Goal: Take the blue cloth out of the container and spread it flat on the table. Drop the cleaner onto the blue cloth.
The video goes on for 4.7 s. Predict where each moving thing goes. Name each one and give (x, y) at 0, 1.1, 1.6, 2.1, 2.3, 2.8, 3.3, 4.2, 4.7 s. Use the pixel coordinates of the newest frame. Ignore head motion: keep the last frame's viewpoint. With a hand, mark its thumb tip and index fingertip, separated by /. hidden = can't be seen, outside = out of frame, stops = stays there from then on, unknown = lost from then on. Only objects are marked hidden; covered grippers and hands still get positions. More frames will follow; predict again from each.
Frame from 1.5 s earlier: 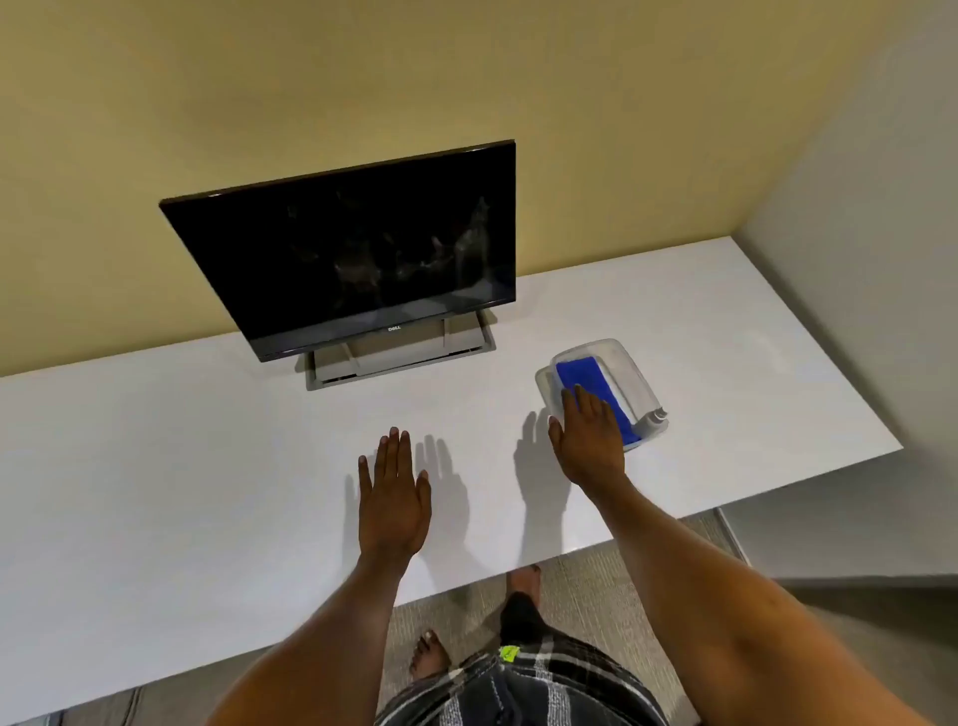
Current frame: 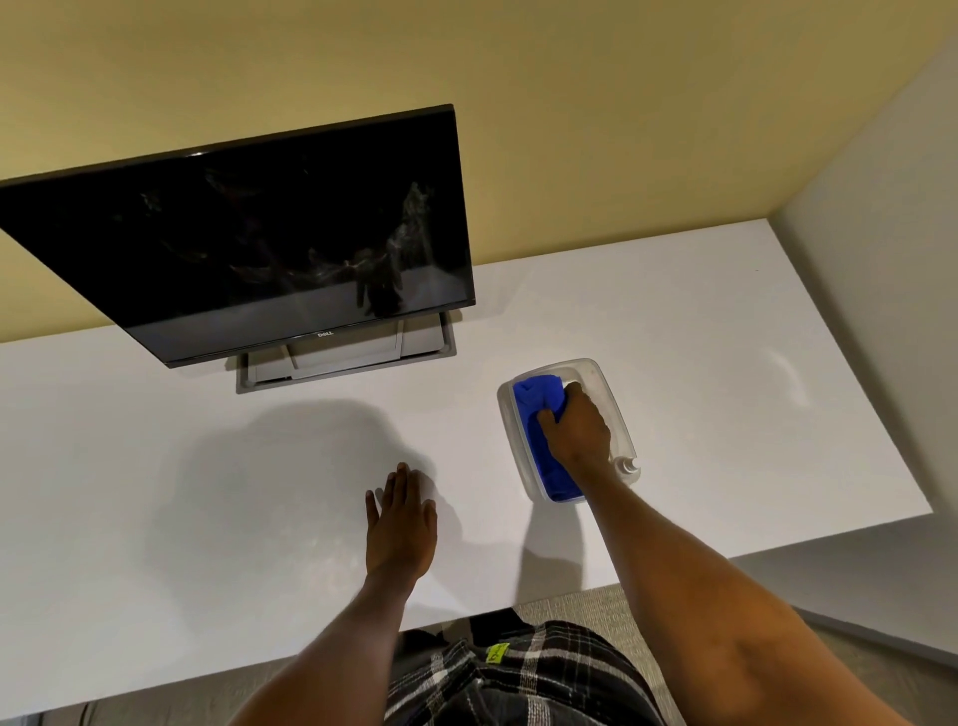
blue microfiber cloth: (548, 436) (444, 428) (402, 480) (408, 476) stops
small white spray bottle: (623, 469) (623, 469) (623, 469) (623, 469) (623, 469) (623, 469) (618, 460) (611, 445) (527, 402)
left hand: (425, 495)/(412, 463) (362, 495)/(345, 464) (309, 501)/(294, 472) (322, 503)/(308, 466) (331, 517)/(313, 470) (350, 526)/(334, 474) (356, 532)/(338, 475) (345, 534)/(336, 473) (337, 527)/(326, 468)
right hand: (549, 409)/(560, 409) (446, 380)/(455, 379) (397, 466)/(403, 442) (402, 456)/(407, 434) (395, 485)/(395, 456) (462, 460)/(469, 442) (606, 478)/(635, 457) (594, 461)/(613, 443) (515, 404)/(523, 408)

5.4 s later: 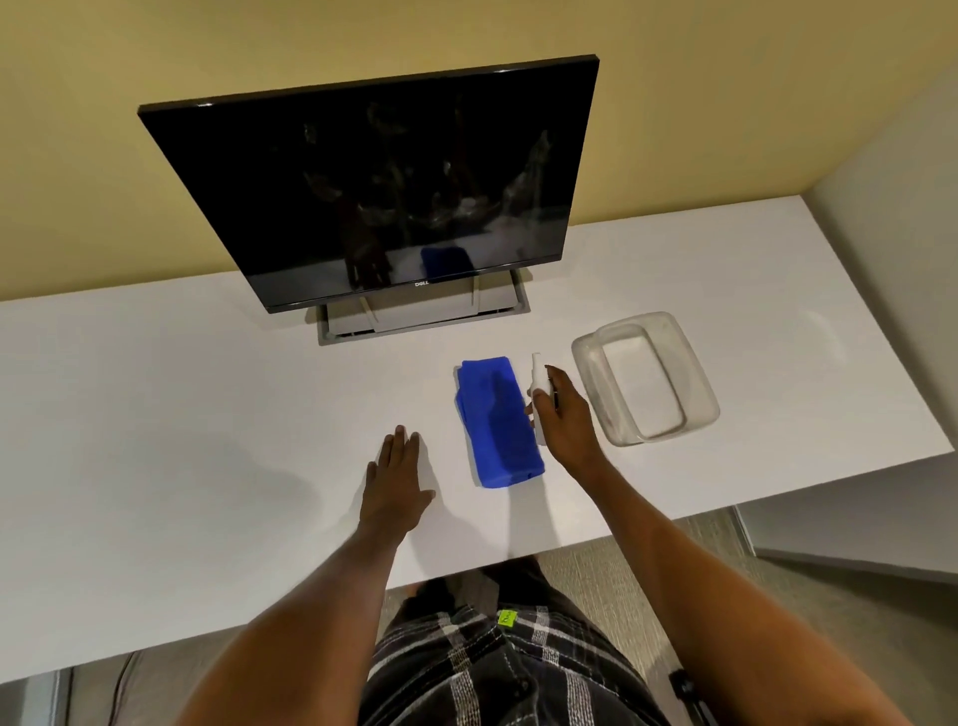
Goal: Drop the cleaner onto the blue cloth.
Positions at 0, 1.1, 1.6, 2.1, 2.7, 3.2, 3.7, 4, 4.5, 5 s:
small white spray bottle: (542, 383) (503, 386) (502, 382) (502, 388) (504, 400) (511, 428) (512, 431) (508, 395) (503, 391) (554, 392)
left hand: (431, 487)/(409, 430) (428, 488)/(407, 429) (423, 491)/(407, 429) (419, 496)/(407, 431) stops
right hand: (541, 392)/(542, 372) (496, 389)/(502, 364) (499, 384)/(504, 376) (496, 396)/(503, 372) (497, 404)/(500, 384) (503, 434)/(508, 410) (502, 437)/(507, 411) (499, 398)/(505, 376) (496, 395)/(500, 377) (539, 390)/(561, 360)

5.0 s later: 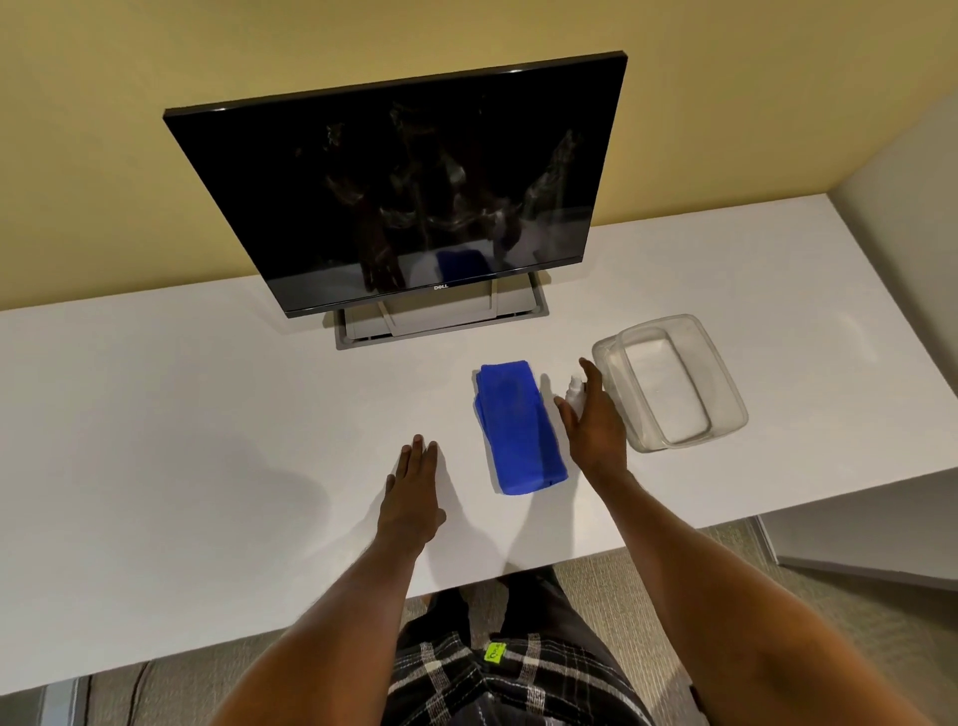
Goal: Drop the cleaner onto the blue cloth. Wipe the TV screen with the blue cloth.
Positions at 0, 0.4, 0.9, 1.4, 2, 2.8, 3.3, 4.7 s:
blue microfiber cloth: (518, 427) (518, 427) (518, 427) (518, 427) (514, 428) (514, 332) (615, 181) (529, 136)
small white spray bottle: (576, 397) (599, 404) (606, 411) stops
left hand: (437, 508)/(426, 440) (438, 509)/(427, 441) (440, 508)/(428, 440) (438, 503)/(426, 442) (434, 465)/(415, 414) (429, 340)/(418, 288) (411, 136)/(398, 51) (393, 93)/(374, 74)
right hand: (562, 395)/(584, 364) (586, 405)/(598, 395) (588, 415)/(607, 400) (559, 460)/(574, 464) (527, 381)/(536, 389) (524, 305)/(536, 297) (623, 171)/(651, 141) (513, 172)/(492, 81)

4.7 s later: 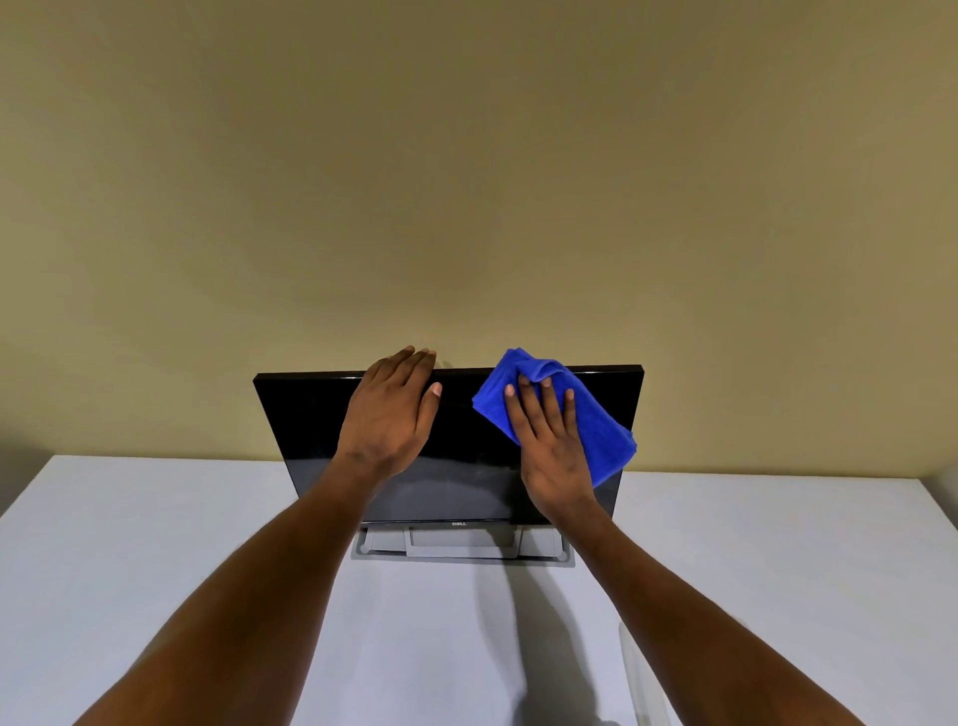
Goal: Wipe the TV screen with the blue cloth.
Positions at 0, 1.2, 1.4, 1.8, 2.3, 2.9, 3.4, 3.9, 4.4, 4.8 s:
blue microfiber cloth: (554, 415) (591, 451) (616, 411) (626, 414) (575, 488) (628, 496) (649, 385) (566, 457) (558, 508) (613, 460)
right hand: (537, 440)/(518, 379) (588, 476)/(541, 464) (619, 432)/(567, 419) (621, 441)/(573, 412) (585, 511)/(528, 494) (628, 515)/(602, 491) (665, 412)/(610, 381) (564, 485)/(510, 455) (554, 514)/(530, 489) (609, 475)/(576, 452)

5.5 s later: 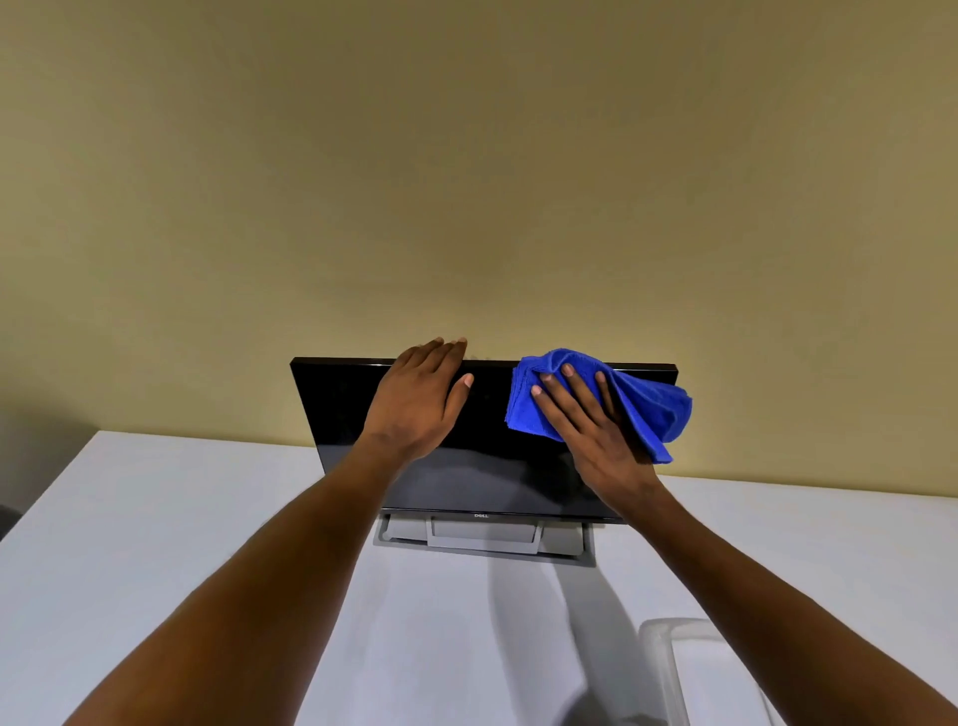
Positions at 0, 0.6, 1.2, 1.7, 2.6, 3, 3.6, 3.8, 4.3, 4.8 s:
blue microfiber cloth: (597, 401) (527, 402) (473, 456) (516, 501) (514, 512) (495, 450) (643, 402) (607, 407) (512, 475) (593, 443)
left hand: (463, 374)/(456, 342) (350, 373)/(348, 341) (349, 369)/(348, 345) (348, 371)/(345, 343) stops
right hand: (587, 424)/(542, 378) (508, 413)/(470, 374) (463, 471)/(415, 450) (490, 541)/(466, 504) (491, 533)/(461, 517) (483, 456)/(443, 436) (631, 420)/(628, 350) (579, 430)/(592, 358) (509, 490)/(459, 477) (587, 460)/(545, 438)

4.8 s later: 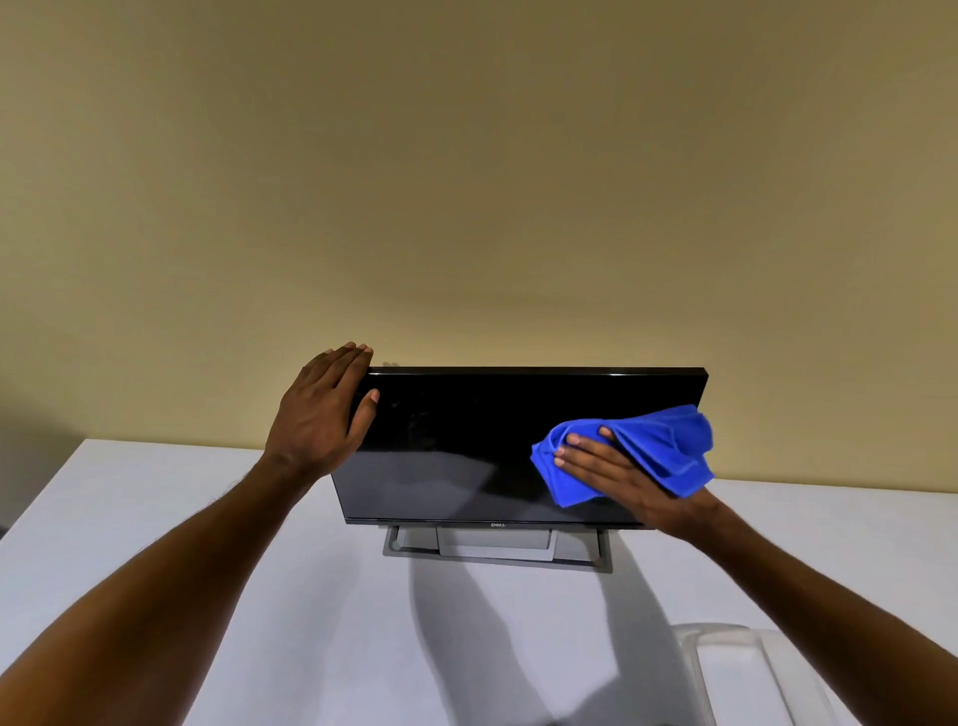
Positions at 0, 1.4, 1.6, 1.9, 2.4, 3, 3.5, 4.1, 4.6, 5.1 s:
blue microfiber cloth: (624, 454) (544, 419) (533, 416) (488, 412) (400, 439) (497, 510) (425, 524) (501, 535) (461, 540) (435, 540)
left hand: (366, 388)/(359, 352) (373, 385)/(367, 350) (360, 387)/(358, 345) (319, 389)/(333, 348) (313, 388)/(335, 355) (311, 390)/(330, 356) stops
right hand: (617, 470)/(574, 448) (529, 433)/(515, 379) (516, 430)/(500, 377) (477, 423)/(439, 375) (369, 464)/(331, 421) (475, 532)/(448, 505) (389, 552)/(365, 527) (486, 545)/(449, 527) (447, 571)/(408, 537) (424, 579)/(394, 542)

